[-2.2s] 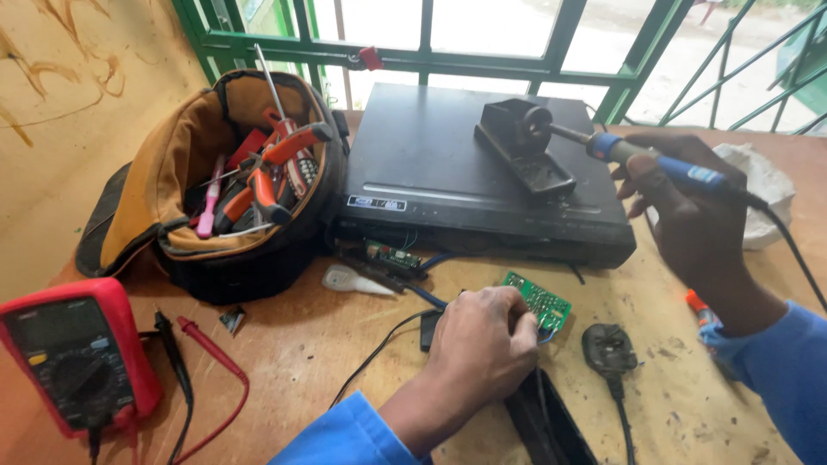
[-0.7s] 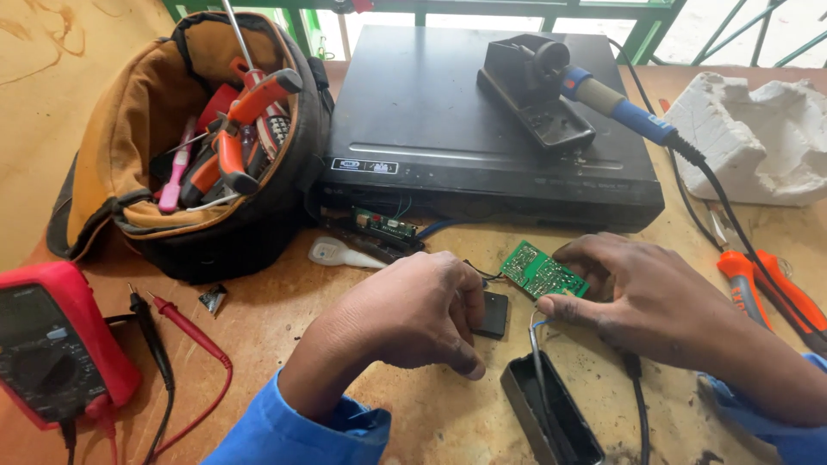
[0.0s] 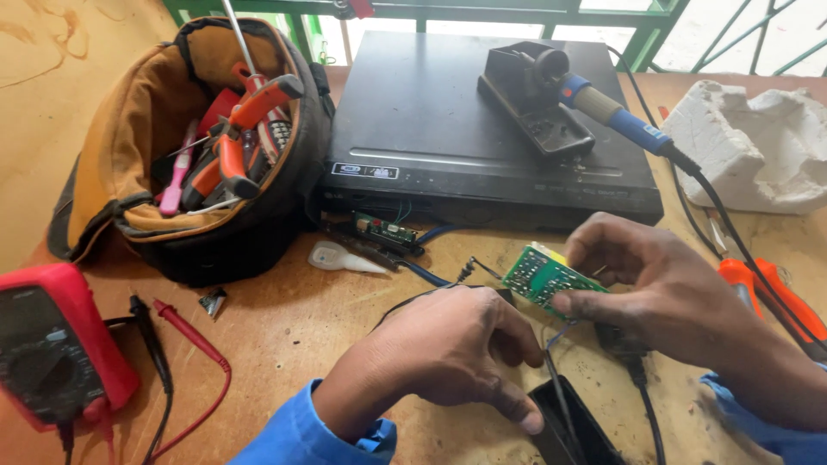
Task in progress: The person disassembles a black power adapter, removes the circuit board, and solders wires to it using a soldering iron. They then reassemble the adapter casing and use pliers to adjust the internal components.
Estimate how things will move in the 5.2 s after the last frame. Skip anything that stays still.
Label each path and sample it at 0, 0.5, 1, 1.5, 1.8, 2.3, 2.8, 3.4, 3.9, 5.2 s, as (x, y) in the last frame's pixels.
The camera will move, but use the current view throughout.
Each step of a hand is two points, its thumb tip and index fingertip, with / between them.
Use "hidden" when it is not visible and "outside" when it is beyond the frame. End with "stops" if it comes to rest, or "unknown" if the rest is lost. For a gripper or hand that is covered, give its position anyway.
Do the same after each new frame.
green adapter circuit board with yellow transformer: (552, 280) (578, 280) (553, 268) (486, 240) (471, 231) (483, 240) (483, 240) (500, 248) (514, 255) (588, 299)
black adapter casing: (571, 424) (577, 424) (547, 420) (547, 351) (541, 321) (547, 334) (522, 262) (498, 249) (457, 237) (503, 318)
black power cord with plug: (641, 385) (641, 385) (641, 385) (632, 405) (607, 353) (605, 375) (596, 288) (587, 313) (562, 389) (642, 395)
left hand: (540, 429)/(536, 369) (565, 450)/(568, 376) (552, 455)/(562, 365) (550, 325)/(538, 253) (538, 285)/(537, 250) (546, 289)/(536, 276) (549, 273)/(521, 255) (509, 238)/(508, 237) (467, 219)/(465, 224) (484, 290)/(533, 279)
right hand: (551, 304)/(569, 279) (583, 309)/(635, 297) (559, 275)/(598, 269) (584, 332)/(615, 380) (597, 364)/(644, 417) (599, 402)/(687, 402) (568, 311)/(553, 329) (571, 320)/(560, 289) (543, 395)/(535, 354) (621, 300)/(591, 261)

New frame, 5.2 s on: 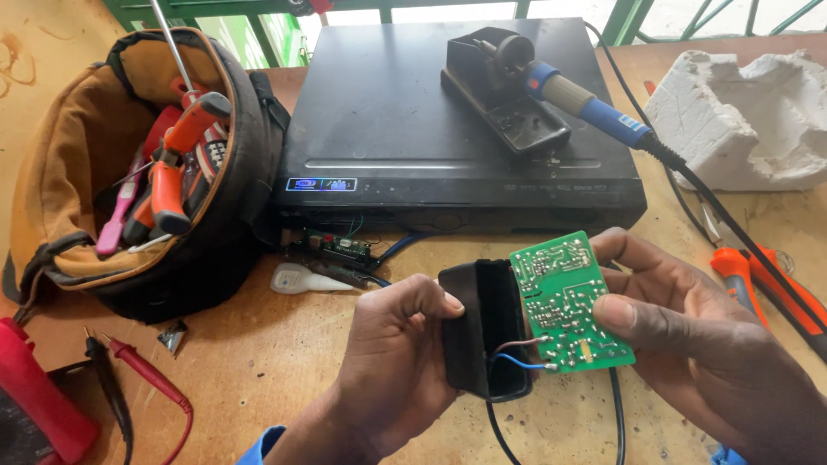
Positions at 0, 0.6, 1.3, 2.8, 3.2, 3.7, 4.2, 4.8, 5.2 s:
green adapter circuit board with yellow transformer: (572, 304) (580, 298) (577, 307) (574, 321) (588, 320) (586, 330) (587, 346) (585, 334) (608, 326)
black adapter casing: (485, 328) (490, 332) (512, 348) (498, 348) (498, 348) (489, 341) (497, 349) (529, 361) (545, 369)
left hand: (455, 306)/(510, 288) (454, 304)/(442, 319) (481, 323)/(479, 317) (473, 335)/(504, 303) (472, 339)/(487, 332) (465, 334)/(489, 304) (473, 337)/(497, 316) (496, 371)/(502, 330) (494, 383)/(515, 334)
right hand: (606, 304)/(575, 261) (616, 300)/(583, 268) (618, 308)/(597, 272) (611, 317)/(585, 272) (626, 316)/(590, 283) (620, 314)/(587, 292) (612, 346)/(572, 315) (564, 373)/(559, 311) (530, 356)/(530, 284)

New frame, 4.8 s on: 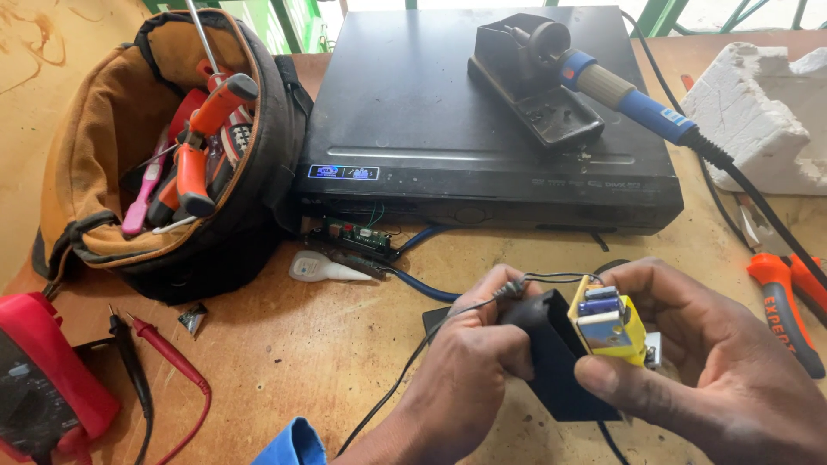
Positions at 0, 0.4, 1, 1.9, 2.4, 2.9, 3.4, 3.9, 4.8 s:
green adapter circuit board with yellow transformer: (614, 333) (642, 326) (639, 319) (596, 351) (583, 348) (591, 330) (590, 325) (582, 318) (609, 333)
black adapter casing: (558, 358) (576, 366) (550, 363) (523, 368) (522, 365) (532, 380) (521, 372) (526, 370) (532, 366)
black power cord with plug: (666, 424) (666, 424) (666, 424) (666, 424) (649, 423) (632, 421) (615, 420) (620, 419) (618, 435)
left hand: (523, 365)/(530, 325) (521, 377)/(544, 329) (564, 352)/(539, 284) (528, 360)/(528, 283) (533, 369)/(531, 297) (545, 393)/(554, 303) (513, 388)/(549, 287) (539, 380)/(543, 280) (536, 351)/(528, 281)
right hand: (591, 372)/(586, 309) (558, 352)/(559, 279) (581, 294)/(540, 270) (561, 399)/(534, 361) (545, 387)/(537, 382) (576, 352)/(575, 336) (582, 300)/(578, 269) (576, 328)/(569, 267) (652, 347)/(608, 263)

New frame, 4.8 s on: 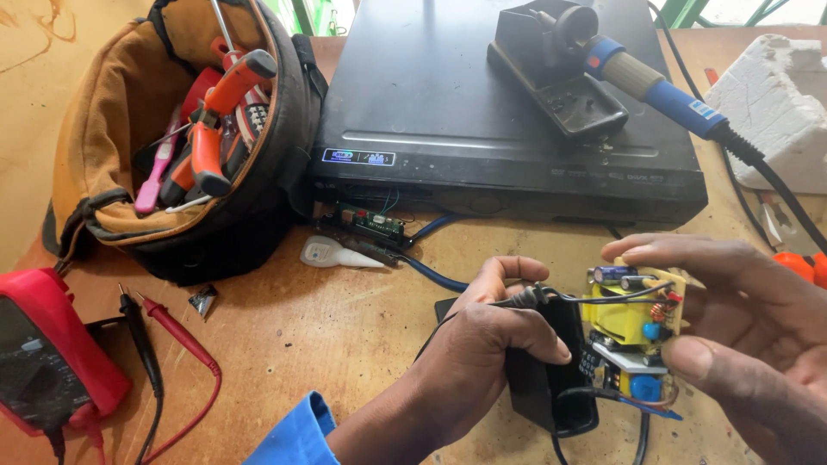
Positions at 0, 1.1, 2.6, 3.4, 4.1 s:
green adapter circuit board with yellow transformer: (633, 333) (610, 329) (599, 354) (601, 348) (621, 371)
black adapter casing: (549, 364) (542, 355) (538, 327) (540, 354) (536, 367)
black power cord with plug: (642, 439) (638, 436) (591, 445) (656, 443) hidden
left hand: (556, 349)/(545, 277) (573, 336)/(541, 268) (571, 364)/(552, 250) (557, 336)/(561, 271) (564, 351)/(581, 256)
right hand: (680, 350)/(633, 261) (643, 331)/(598, 267) (626, 366)/(617, 300) (662, 428)/(591, 265) (678, 457)/(626, 275)

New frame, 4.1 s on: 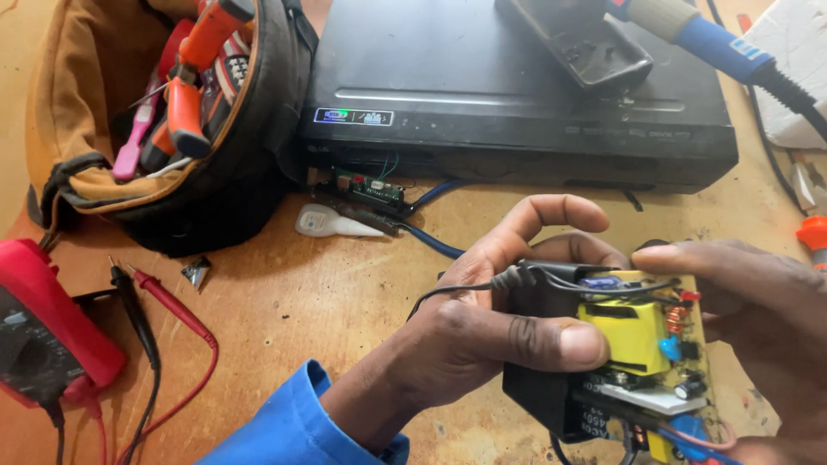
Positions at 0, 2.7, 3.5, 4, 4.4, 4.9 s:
green adapter circuit board with yellow transformer: (645, 358) (678, 381) (600, 346) (601, 337) (608, 338) (603, 295)
black adapter casing: (549, 355) (571, 339) (537, 347) (545, 337) (551, 341) (555, 283)
black power cord with plug: hidden hidden (651, 447) (664, 449) (682, 417) (661, 440)
left hand: (584, 341)/(601, 230) (597, 412)/(611, 251) (573, 315)/(567, 242) (576, 298)/(566, 244) (572, 301)/(571, 241) (662, 329)/(638, 253)
right hand: (704, 450)/(650, 250) (706, 330)/(674, 356) (655, 440)/(615, 252) (624, 419)/(608, 252) (699, 453)/(612, 243) (620, 401)/(622, 232)

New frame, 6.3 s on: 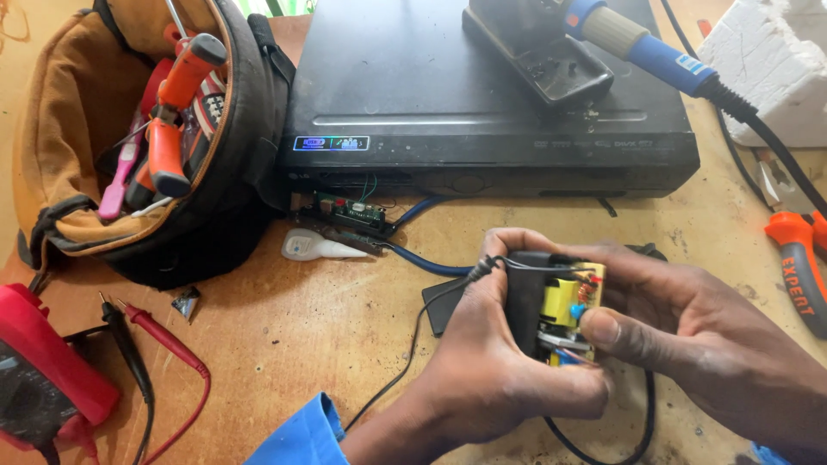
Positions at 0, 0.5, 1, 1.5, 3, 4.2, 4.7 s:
green adapter circuit board with yellow transformer: (571, 313) (566, 308) (592, 295) (598, 286) (575, 272) (582, 305) (584, 287)
black adapter casing: (530, 304) (527, 301) (588, 293) (598, 279) (567, 272) (578, 300) (579, 287)
black power cord with plug: (647, 426) (642, 424) (714, 435) (718, 427) (713, 426) (677, 443) (720, 440)
left hand: (600, 377)/(553, 268) (580, 364)/(549, 262) (605, 319)/(618, 247) (643, 346)/(615, 245) (625, 328)/(603, 250) (618, 325)/(611, 274) (616, 340)/(612, 282)
right hand: (589, 325)/(520, 267) (578, 324)/(520, 246) (597, 282)/(582, 279) (604, 297)/(568, 252) (595, 277)/(549, 257) (602, 293)/(563, 235) (602, 248)/(561, 275)

